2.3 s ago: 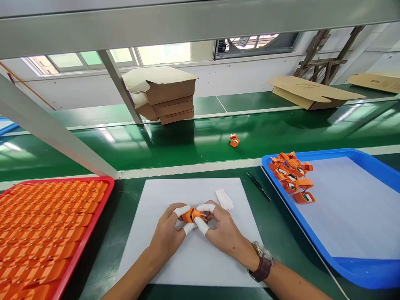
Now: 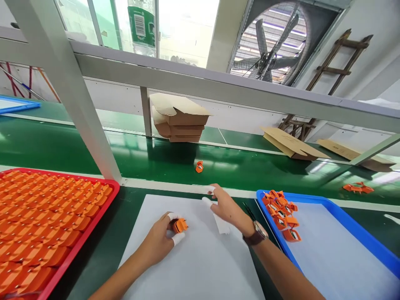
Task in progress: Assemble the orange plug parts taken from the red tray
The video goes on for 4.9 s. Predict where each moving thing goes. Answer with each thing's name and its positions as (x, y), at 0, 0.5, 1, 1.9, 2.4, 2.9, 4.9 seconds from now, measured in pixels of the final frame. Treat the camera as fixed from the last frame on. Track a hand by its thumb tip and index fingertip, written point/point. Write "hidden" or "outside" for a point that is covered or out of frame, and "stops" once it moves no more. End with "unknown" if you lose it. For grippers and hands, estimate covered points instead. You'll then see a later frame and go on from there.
orange two-pin plug: (180, 226) (178, 228) (181, 227) (184, 239) (186, 237) (186, 234) hidden
orange two-pin plug: (199, 167) (190, 168) (229, 204) (230, 210) stops
left hand: (182, 232)/(183, 221) (179, 236)/(181, 224) (182, 234)/(185, 223) (184, 246)/(190, 231) (186, 245)/(191, 230) (182, 242)/(189, 225) unknown
right hand: (207, 200)/(203, 189) (189, 173)/(188, 170) (241, 223)/(225, 209) (193, 243)/(188, 239) (195, 243)/(188, 240) (193, 243)/(190, 231) unknown

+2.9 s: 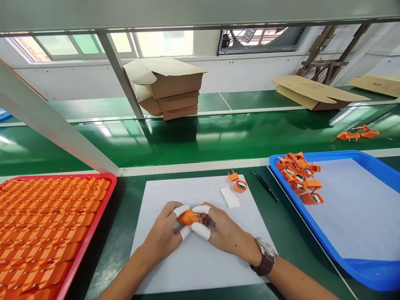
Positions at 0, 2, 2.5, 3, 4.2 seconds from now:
orange two-pin plug: (238, 182) (238, 182) (238, 182) (240, 180) (194, 216)

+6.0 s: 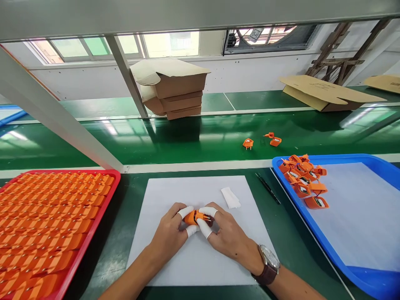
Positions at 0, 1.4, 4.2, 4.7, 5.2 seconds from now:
orange two-pin plug: (248, 143) (248, 143) (248, 143) (164, 146) (177, 159)
orange two-pin plug: (274, 139) (274, 139) (274, 139) (274, 139) (201, 138)
left hand: (196, 225)/(197, 210) (194, 225)/(198, 208) outside (165, 154)/(166, 141) (187, 146)/(186, 140)

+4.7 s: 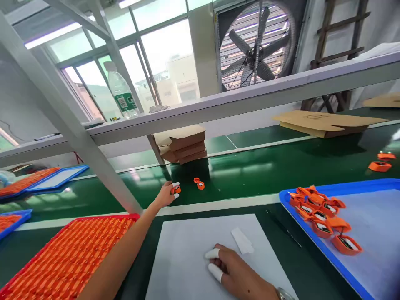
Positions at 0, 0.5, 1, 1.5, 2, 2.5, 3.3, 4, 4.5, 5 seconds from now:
orange two-pin plug: (176, 189) (185, 199) (197, 212) (214, 230) (205, 255) (207, 256) (206, 251) (201, 254) (205, 249) (210, 248)
orange two-pin plug: (199, 183) (196, 181) (244, 214) (241, 216) stops
left hand: (178, 195)/(179, 184) (197, 187)/(196, 181) (233, 223)/(242, 223) (207, 233)/(217, 213) (198, 259)/(207, 237) (204, 261)/(207, 244) (202, 260)/(205, 241) (197, 257)/(202, 244) (201, 257)/(205, 244) (206, 262)/(207, 240)
right hand: (213, 266)/(208, 266) (217, 271)/(214, 269) (218, 269)/(217, 272) (218, 272)/(216, 274) (217, 266)/(209, 261) (212, 273)/(208, 248) (216, 257)/(212, 242) (213, 265)/(206, 255) (214, 258)/(212, 245) (219, 255)/(213, 244)

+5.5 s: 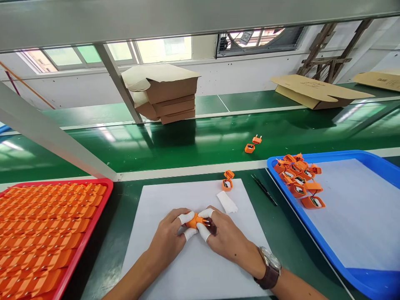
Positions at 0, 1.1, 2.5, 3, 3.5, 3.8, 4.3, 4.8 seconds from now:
orange two-pin plug: (196, 221) (178, 207) outside outside hidden hidden hidden hidden
orange two-pin plug: (252, 145) (252, 145) (252, 145) (252, 145) (252, 145) (252, 145) (198, 181) (193, 227)
left hand: (191, 226)/(195, 215) (179, 215)/(181, 200) outside outside unknown
right hand: (202, 225)/(199, 224) (205, 215)/(206, 227) unknown

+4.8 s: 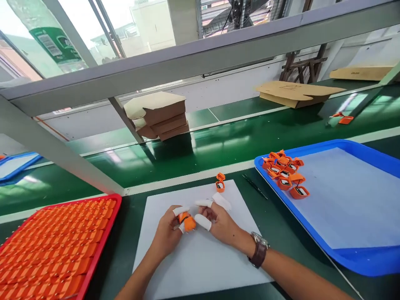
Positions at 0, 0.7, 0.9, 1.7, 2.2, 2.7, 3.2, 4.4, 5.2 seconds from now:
left hand: (189, 222)/(192, 210) (186, 222)/(189, 212) (188, 221)/(189, 209) (186, 221)/(188, 210) (189, 224)/(191, 208) (191, 228)/(193, 216) stops
right hand: (197, 219)/(195, 207) (197, 227)/(193, 215) (197, 222)/(194, 212) (194, 222)/(194, 212) (197, 219)/(195, 209) (198, 222)/(194, 214) (198, 225)/(193, 219) stops

